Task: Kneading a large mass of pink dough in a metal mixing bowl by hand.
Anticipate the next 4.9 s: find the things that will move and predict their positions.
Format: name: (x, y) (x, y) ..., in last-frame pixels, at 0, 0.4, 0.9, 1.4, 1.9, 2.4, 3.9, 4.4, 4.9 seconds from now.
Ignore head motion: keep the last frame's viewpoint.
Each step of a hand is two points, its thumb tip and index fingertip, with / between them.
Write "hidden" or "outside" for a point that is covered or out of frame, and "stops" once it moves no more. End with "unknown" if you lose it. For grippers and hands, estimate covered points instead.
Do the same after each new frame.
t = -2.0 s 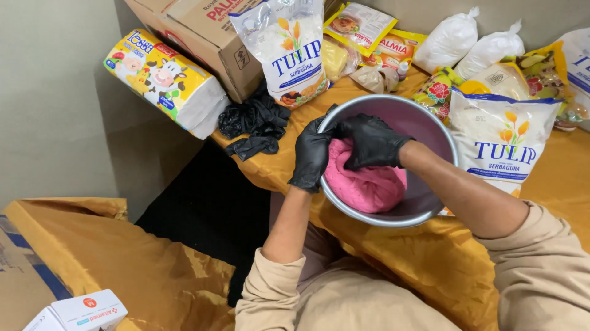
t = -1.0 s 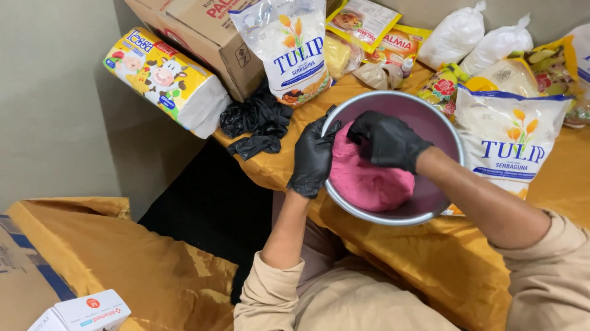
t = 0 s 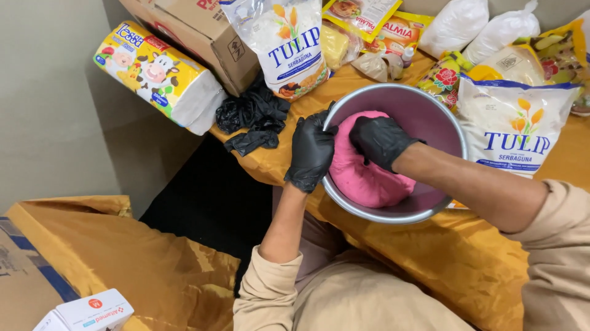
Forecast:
pink dough: (369, 164) (367, 159) (362, 158) (364, 158) (359, 151) (359, 149) (363, 148) (364, 158) (364, 166)
left hand: (340, 124)/(336, 117) (338, 120)/(331, 114) (333, 120)/(328, 109) (339, 115)/(335, 105) (337, 120)/(331, 108) stops
right hand: (350, 143)/(357, 132) (389, 173)/(394, 150) (346, 164)/(346, 151) (375, 192)/(365, 174) (351, 153)/(363, 140) (358, 169)/(336, 155) (354, 148)/(349, 141) (355, 159)/(357, 118) (379, 187)/(371, 175)

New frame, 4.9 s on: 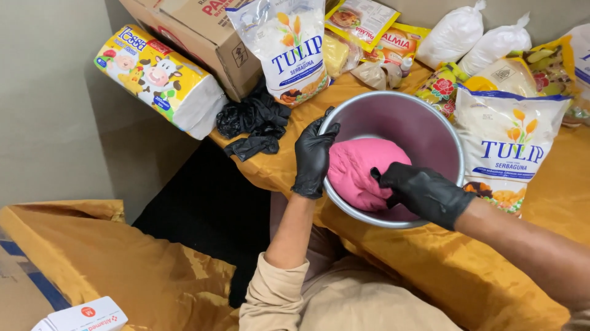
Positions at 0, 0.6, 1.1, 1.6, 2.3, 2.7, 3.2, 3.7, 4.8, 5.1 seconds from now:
pink dough: (367, 173) (368, 166) (374, 174) (369, 169) (368, 171) (367, 165) stops
left hand: (344, 122)/(336, 117) (340, 117)/(335, 113) (345, 124)/(332, 117) (353, 129)/(340, 116) (340, 128)/(336, 118) (342, 129)/(335, 118) (337, 130)/(333, 119) (337, 130)/(334, 117) (331, 135)/(328, 115) (337, 140)/(337, 116)
right hand: (381, 195)/(374, 182) (352, 154)/(355, 125) (373, 194)/(373, 174) (359, 149)/(355, 144) (376, 176)/(375, 155) (352, 174)/(345, 162) (390, 200)/(393, 149) (372, 159)/(382, 128) (342, 177)/(334, 174) (370, 186)/(371, 166)

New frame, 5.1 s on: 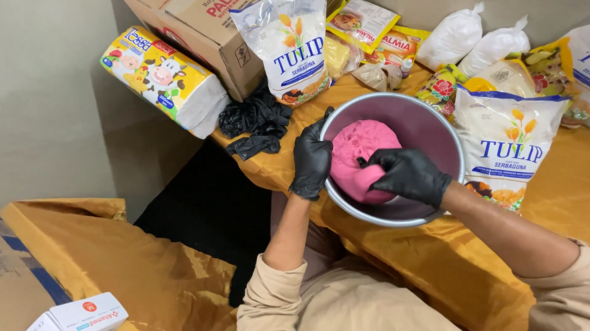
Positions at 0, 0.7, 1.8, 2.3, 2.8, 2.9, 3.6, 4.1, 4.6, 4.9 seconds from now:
pink dough: (365, 161) (366, 157) (370, 172) (368, 165) (369, 166) (370, 168) (370, 164) (372, 164) (366, 165) (367, 162)
left hand: (338, 140)/(337, 116) (338, 144)/(338, 116) (336, 141)/(333, 114) (333, 143)/(331, 118) (340, 118)/(331, 115) (337, 121)/(327, 114) (333, 139)/(330, 115) (338, 141)/(333, 117) (333, 145)/(331, 116) (331, 147)/(331, 116)
right hand: (370, 185)/(371, 165) (360, 173)/(356, 174) (357, 191)/(360, 182) (366, 156)/(362, 141) (326, 157)/(313, 135) (339, 162)/(322, 142) (355, 154)/(351, 155) (380, 170)/(380, 125) (364, 180)/(365, 154) (345, 154)/(346, 131)

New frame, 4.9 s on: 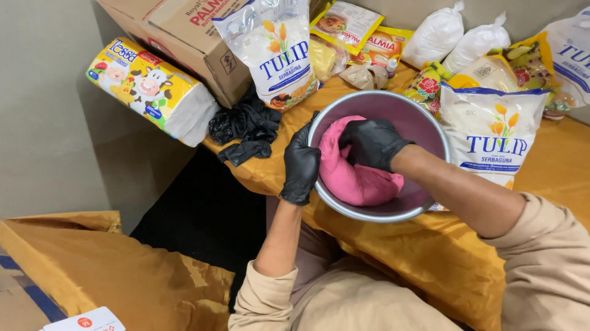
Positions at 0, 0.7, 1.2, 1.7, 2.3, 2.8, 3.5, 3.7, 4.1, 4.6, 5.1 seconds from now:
pink dough: (358, 164) (357, 163) (359, 172) (365, 177) (362, 174) (368, 169) (362, 162) (362, 162) (358, 163) (356, 162) (358, 168)
right hand: (335, 157)/(336, 133) (337, 159)/(331, 154) (323, 168)/(324, 137) (383, 190)/(376, 176) (349, 154)/(335, 141) (370, 198)/(360, 193) (358, 155)/(351, 146) (379, 162)/(370, 141) (371, 177)/(368, 160) (348, 156)/(351, 145) (346, 172)/(339, 132)

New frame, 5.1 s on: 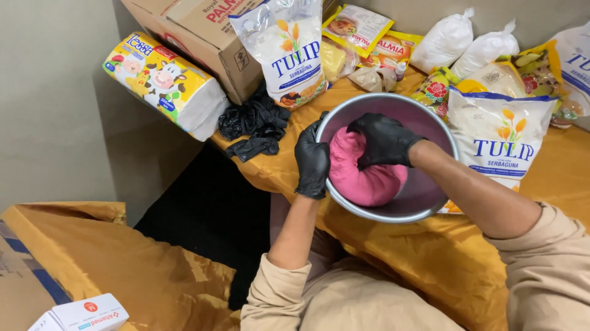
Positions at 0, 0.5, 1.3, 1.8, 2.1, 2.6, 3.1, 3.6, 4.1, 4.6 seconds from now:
pink dough: (365, 167) (368, 172) (368, 163) (374, 164) (367, 160) (368, 163) (364, 162) (363, 162) (360, 153) (363, 155)
right hand: (353, 170)/(348, 131) (387, 185)/(382, 179) (353, 194)/(341, 170) (391, 175)/(386, 168) (330, 157)/(326, 150) (374, 170)/(374, 130) (354, 162)/(353, 146) (383, 198)/(389, 175) (350, 151)/(358, 147) (349, 192)/(334, 167)

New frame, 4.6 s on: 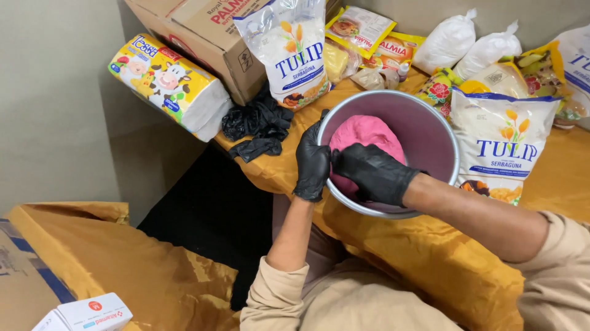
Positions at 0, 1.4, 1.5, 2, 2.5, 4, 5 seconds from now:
pink dough: (367, 156) (370, 174) (372, 176) (373, 166) (373, 172) (370, 169) (369, 165)
right hand: (353, 194)/(338, 169) (364, 183)/(362, 168) (387, 200)/(365, 183) (366, 206)/(364, 157) (344, 181)/(342, 157) (387, 189)/(387, 143) (375, 182)/(363, 163)

